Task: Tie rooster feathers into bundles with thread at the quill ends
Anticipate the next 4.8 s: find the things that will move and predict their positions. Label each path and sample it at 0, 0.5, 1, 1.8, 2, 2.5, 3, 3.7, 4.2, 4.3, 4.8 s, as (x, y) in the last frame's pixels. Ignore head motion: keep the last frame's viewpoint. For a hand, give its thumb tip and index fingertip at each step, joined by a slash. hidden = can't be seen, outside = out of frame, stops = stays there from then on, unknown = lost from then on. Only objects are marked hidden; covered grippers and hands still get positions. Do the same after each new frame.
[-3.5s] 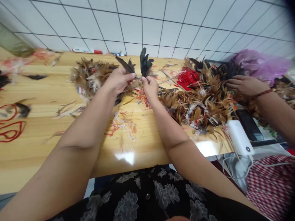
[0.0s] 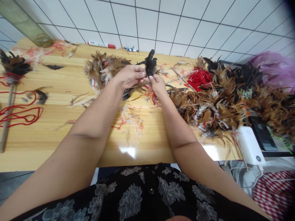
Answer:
bundle of black rooster feathers: (150, 65) (147, 64) (144, 64) (142, 63) (144, 64) (148, 64) (159, 59) stops
left hand: (150, 76)/(144, 75) (153, 75)/(146, 76) (154, 69)/(145, 74) (149, 69)/(142, 72) (152, 72)/(142, 74) unknown
right hand: (145, 74)/(147, 80) (143, 74)/(147, 81) (142, 69)/(147, 82) (144, 73)/(146, 80) (143, 74)/(147, 79) (141, 77)/(147, 82) (150, 68)/(151, 76) stops

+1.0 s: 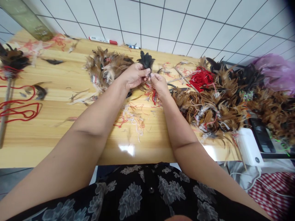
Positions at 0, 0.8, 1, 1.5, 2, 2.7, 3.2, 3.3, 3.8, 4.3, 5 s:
bundle of black rooster feathers: (147, 62) (145, 61) (146, 63) (151, 63) (162, 57) (161, 58) (161, 59) (162, 58) (161, 58) (164, 57) (149, 57)
single black feather: hidden hidden hidden hidden (145, 63) (145, 63) (145, 63) (145, 63) (145, 63) (148, 66) (130, 58)
right hand: (144, 67)/(149, 80) (147, 71)/(148, 78) (146, 72)/(149, 78) (144, 76)/(149, 81) (153, 67)/(153, 74) (154, 63)/(152, 74) (154, 65)/(152, 75) (154, 65)/(152, 74) (154, 65)/(150, 74) (155, 65)/(151, 73) (142, 68)/(141, 75)

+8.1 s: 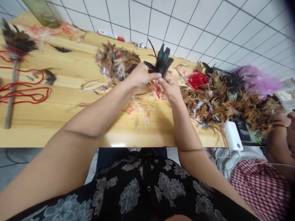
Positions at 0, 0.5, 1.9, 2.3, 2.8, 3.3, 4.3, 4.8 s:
bundle of black rooster feathers: (162, 63) (182, 70) (173, 75) (173, 77) (165, 79) (172, 77) (168, 77) (156, 85)
left hand: (163, 77)/(157, 73) (149, 75)/(150, 72) (158, 79)/(151, 78) (159, 90)/(151, 88) (162, 92)/(153, 90) (157, 93)/(152, 91) (156, 92)/(149, 89) (159, 103)/(158, 104)
right hand: (157, 76)/(158, 84) (176, 79)/(173, 88) (168, 84)/(167, 92) (165, 84)/(166, 94) (164, 87)/(162, 98) (168, 83)/(167, 93) (169, 83)/(164, 92) (163, 93)/(160, 93)

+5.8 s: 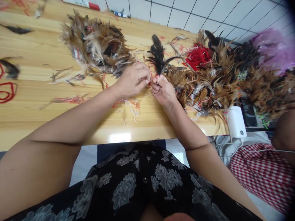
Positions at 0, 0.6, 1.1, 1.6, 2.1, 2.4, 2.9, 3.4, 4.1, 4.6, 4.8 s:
bundle of black rooster feathers: (159, 60) (151, 61) (150, 62) (148, 60) (151, 60) (151, 60) (149, 61) (150, 61) (152, 63) (153, 64) (153, 67)
left hand: (154, 84)/(146, 84) (153, 77)/(147, 78) (151, 83)/(150, 83) (150, 82)/(149, 82) (149, 78)/(148, 77) (148, 74)/(146, 75) (154, 79)/(149, 79) (151, 80)/(149, 79) (150, 76)/(149, 77) (148, 76)/(146, 79) (148, 74)/(148, 77)
right hand: (151, 75)/(159, 79) (145, 78)/(151, 82) (146, 81)/(151, 83) (145, 79)/(150, 85) (146, 76)/(151, 85) (147, 77)/(151, 85) (147, 77)/(153, 84) (145, 80)/(153, 85) (145, 77)/(149, 84) (147, 75)/(151, 83) (143, 79)/(147, 85)

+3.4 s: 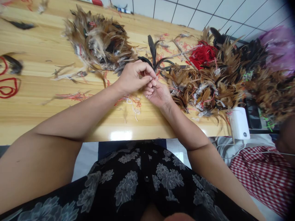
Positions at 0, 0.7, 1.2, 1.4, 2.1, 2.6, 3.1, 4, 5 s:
bundle of black rooster feathers: (153, 59) (154, 61) (156, 61) (156, 64) (153, 63) (151, 68) (147, 70) (147, 77) (147, 74)
left hand: (154, 79)/(151, 77) (152, 74)/(152, 75) (150, 74)/(149, 77) (151, 72)/(150, 75) (151, 73)/(150, 77) (148, 77)/(149, 76) (148, 72)/(142, 70) (152, 77)/(146, 76) (154, 68)/(142, 73)
right hand: (147, 78)/(155, 84) (147, 76)/(151, 82) (150, 73)/(153, 82) (145, 77)/(149, 84) (143, 80)/(150, 84) (142, 79)/(147, 84) (149, 70)/(151, 72) (151, 77)/(147, 79) (151, 76)/(145, 73)

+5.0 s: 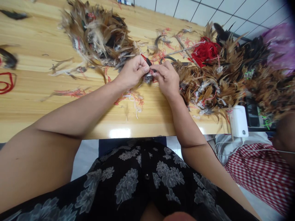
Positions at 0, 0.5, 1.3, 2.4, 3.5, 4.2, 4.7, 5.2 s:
bundle of black rooster feathers: (148, 71) (150, 72) (152, 68) (153, 68) (153, 59) (158, 58) (154, 48) (154, 59)
left hand: (156, 65)/(144, 69) (157, 70)/(146, 72) (149, 59)/(140, 64) (150, 61)/(139, 66) (148, 59)/(142, 64) (155, 61)/(145, 64) (146, 50)/(138, 55) (155, 65)/(144, 68)
right hand: (153, 73)/(147, 70) (154, 73)/(153, 77) (153, 70)/(156, 80) (149, 74)/(159, 78) (147, 73)/(155, 67) (154, 61)/(158, 78) (171, 57)/(168, 73) unknown

